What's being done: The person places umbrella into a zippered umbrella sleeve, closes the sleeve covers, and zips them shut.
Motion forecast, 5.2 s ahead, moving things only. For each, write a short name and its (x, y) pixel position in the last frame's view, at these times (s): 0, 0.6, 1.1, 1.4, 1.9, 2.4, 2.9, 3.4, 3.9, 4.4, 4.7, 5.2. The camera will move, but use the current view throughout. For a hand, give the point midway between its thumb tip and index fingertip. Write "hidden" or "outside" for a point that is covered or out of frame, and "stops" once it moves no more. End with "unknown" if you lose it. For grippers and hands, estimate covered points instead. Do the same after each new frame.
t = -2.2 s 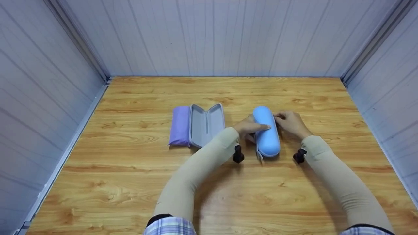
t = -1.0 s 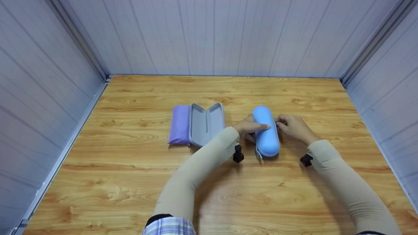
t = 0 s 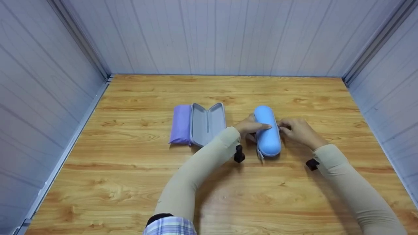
right hand: (277, 126) (278, 130) (279, 135) (279, 138) (280, 143) (282, 147) (284, 146) (280, 144) (283, 147) (282, 152) (282, 155) (281, 156)

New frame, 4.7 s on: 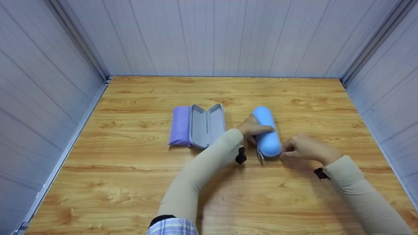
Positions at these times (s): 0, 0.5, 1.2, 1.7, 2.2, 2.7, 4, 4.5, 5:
left hand: (260, 121) (261, 121) (262, 122) (260, 121) (261, 123) (261, 121) (262, 121) (263, 122) (263, 133)
right hand: (282, 155) (280, 157) (277, 159) (272, 161) (274, 160) (280, 147) (268, 118) stops

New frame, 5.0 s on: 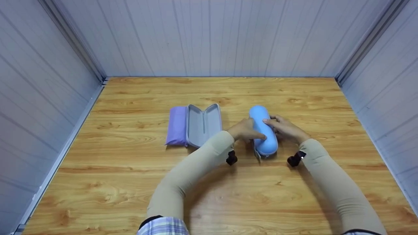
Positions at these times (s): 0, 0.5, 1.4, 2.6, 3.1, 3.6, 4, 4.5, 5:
left hand: (260, 132) (264, 139) (270, 153) (268, 157) (264, 156) (261, 156) stops

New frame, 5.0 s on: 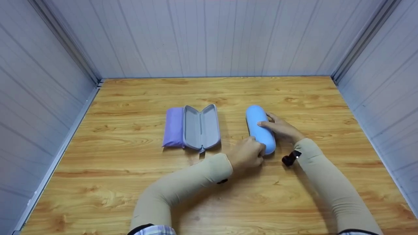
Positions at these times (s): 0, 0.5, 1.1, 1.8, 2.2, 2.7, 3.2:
left hand: (259, 157) (257, 155) (251, 150) (248, 143) (248, 140) (247, 143) (248, 146)

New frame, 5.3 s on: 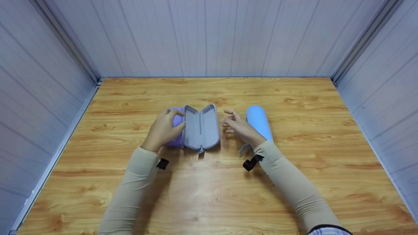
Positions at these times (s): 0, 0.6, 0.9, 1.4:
right hand: (222, 114) (214, 115) stops

